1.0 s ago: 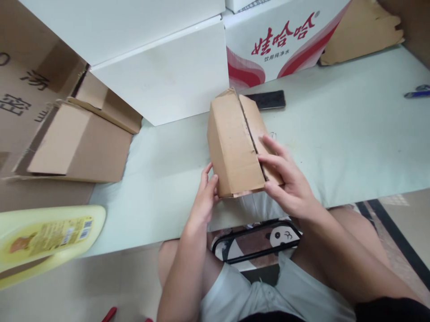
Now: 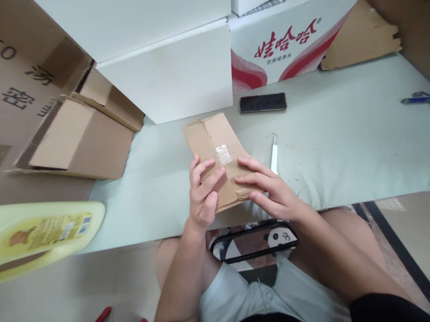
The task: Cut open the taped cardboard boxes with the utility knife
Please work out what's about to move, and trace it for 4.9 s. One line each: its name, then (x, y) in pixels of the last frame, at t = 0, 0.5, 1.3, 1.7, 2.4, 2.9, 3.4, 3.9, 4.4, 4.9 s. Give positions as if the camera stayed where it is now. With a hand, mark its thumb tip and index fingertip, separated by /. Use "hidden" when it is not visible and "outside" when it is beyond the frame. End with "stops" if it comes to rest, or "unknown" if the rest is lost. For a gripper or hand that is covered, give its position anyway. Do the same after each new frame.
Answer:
small taped cardboard box: (218, 161) (224, 162) (224, 163) (231, 165) (238, 166) stops
white utility knife: (274, 155) (274, 155) (266, 161) (276, 131) (278, 172) (268, 177) (276, 176) (274, 191) (278, 196) (282, 198)
left hand: (211, 192)/(226, 172) (212, 193)/(227, 175) (213, 192)/(229, 176) (221, 196)/(237, 179) (233, 200)/(248, 179) (232, 199)/(248, 182) (226, 198)/(240, 179) (243, 207)/(254, 189) stops
right hand: (247, 196)/(231, 184) (268, 162)/(270, 152) (270, 164)/(266, 157) (278, 151)/(280, 142) (269, 186)/(265, 179) (265, 184)/(254, 168) (260, 185)/(251, 167) (259, 186)/(256, 187) (261, 187)/(257, 195) (268, 187)/(260, 195)

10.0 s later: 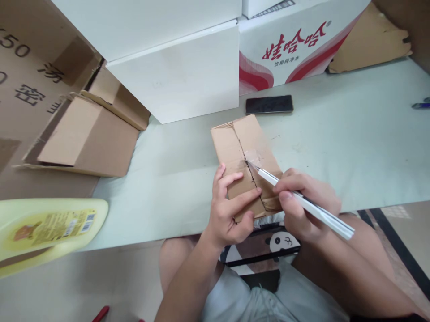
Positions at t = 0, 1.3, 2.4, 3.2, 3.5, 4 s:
white utility knife: (303, 201) (303, 201) (303, 201) (313, 193) (329, 183) (329, 180)
left hand: (251, 210)/(260, 192) (251, 210)/(260, 191) (251, 210)/(260, 191) (264, 223)/(249, 184) (228, 218)/(212, 182) (225, 218)/(213, 182)
right hand: (277, 190)/(273, 199) (276, 191)/(272, 201) (276, 191)/(273, 200) (289, 188)/(280, 185) (314, 189)/(312, 178) (313, 186)/(309, 176)

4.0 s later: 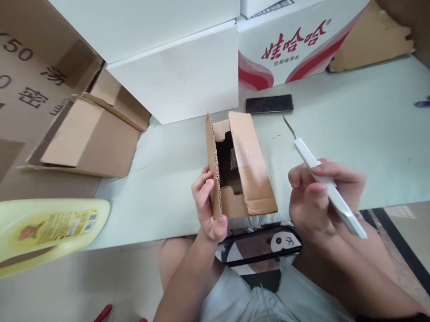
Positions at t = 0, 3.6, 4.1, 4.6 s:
small taped cardboard box: (241, 165) (230, 187) (244, 168) (245, 144)
white utility knife: (326, 181) (302, 135) stops
right hand: (310, 186)/(306, 176) (287, 160)/(297, 137) (295, 150)/(295, 132) (291, 154)/(288, 134)

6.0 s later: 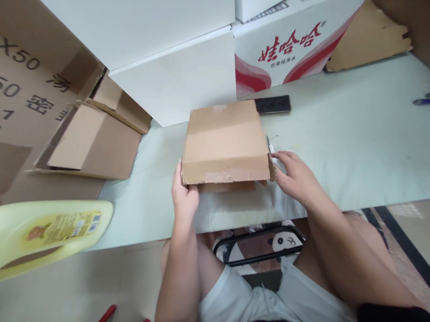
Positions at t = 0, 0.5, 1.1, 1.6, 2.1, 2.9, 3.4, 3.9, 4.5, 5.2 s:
small taped cardboard box: (227, 145) (247, 143) (247, 134) (228, 184) (230, 177) (223, 159) outside outside (313, 51) hidden
white utility knife: (271, 150) hidden hidden (272, 163) stops
left hand: (195, 180)/(183, 157) (197, 187)/(206, 166) (183, 176)/(180, 164) (144, 173)/(155, 163) unknown
right hand: (270, 164)/(267, 156) (299, 146)/(274, 149) (285, 157)/(286, 142) (274, 205)/(257, 172) (276, 191)/(269, 176) (278, 189)/(269, 185) outside (400, 56)/(382, 75) (251, 162)/(255, 163) (110, 137)/(93, 124)

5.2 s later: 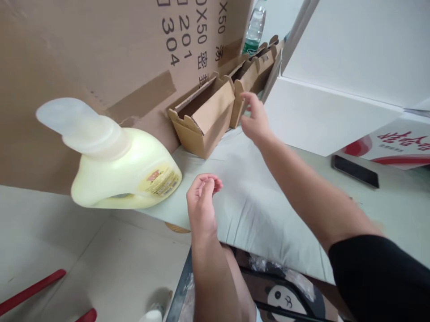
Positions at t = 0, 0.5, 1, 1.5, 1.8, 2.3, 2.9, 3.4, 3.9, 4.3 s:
open brown cardboard box with tabs: (203, 116) (201, 124) (219, 136) (333, 255) (282, 166) (272, 135) (282, 127) stops
open brown cardboard box with tabs: (247, 88) (249, 82) (263, 67) (292, 107) (351, 167) (359, 164) (336, 157) (358, 171) (346, 171) (353, 180)
left hand: (212, 177)/(214, 181) (217, 177)/(219, 181) (191, 205)/(193, 211) (153, 231)/(157, 234) (162, 230)/(165, 234) (190, 218)/(190, 220) (285, 198)/(275, 203) (320, 193)/(310, 192) (336, 196)/(309, 167) (350, 200)/(320, 181)
right hand: (241, 116)/(237, 98) (236, 106)/(225, 96) (262, 94)/(250, 90) (360, 130)/(339, 126) (364, 147)/(352, 131) (311, 157)/(316, 125) (374, 193)/(393, 171) outside (410, 212)/(407, 192) (406, 215)/(411, 207)

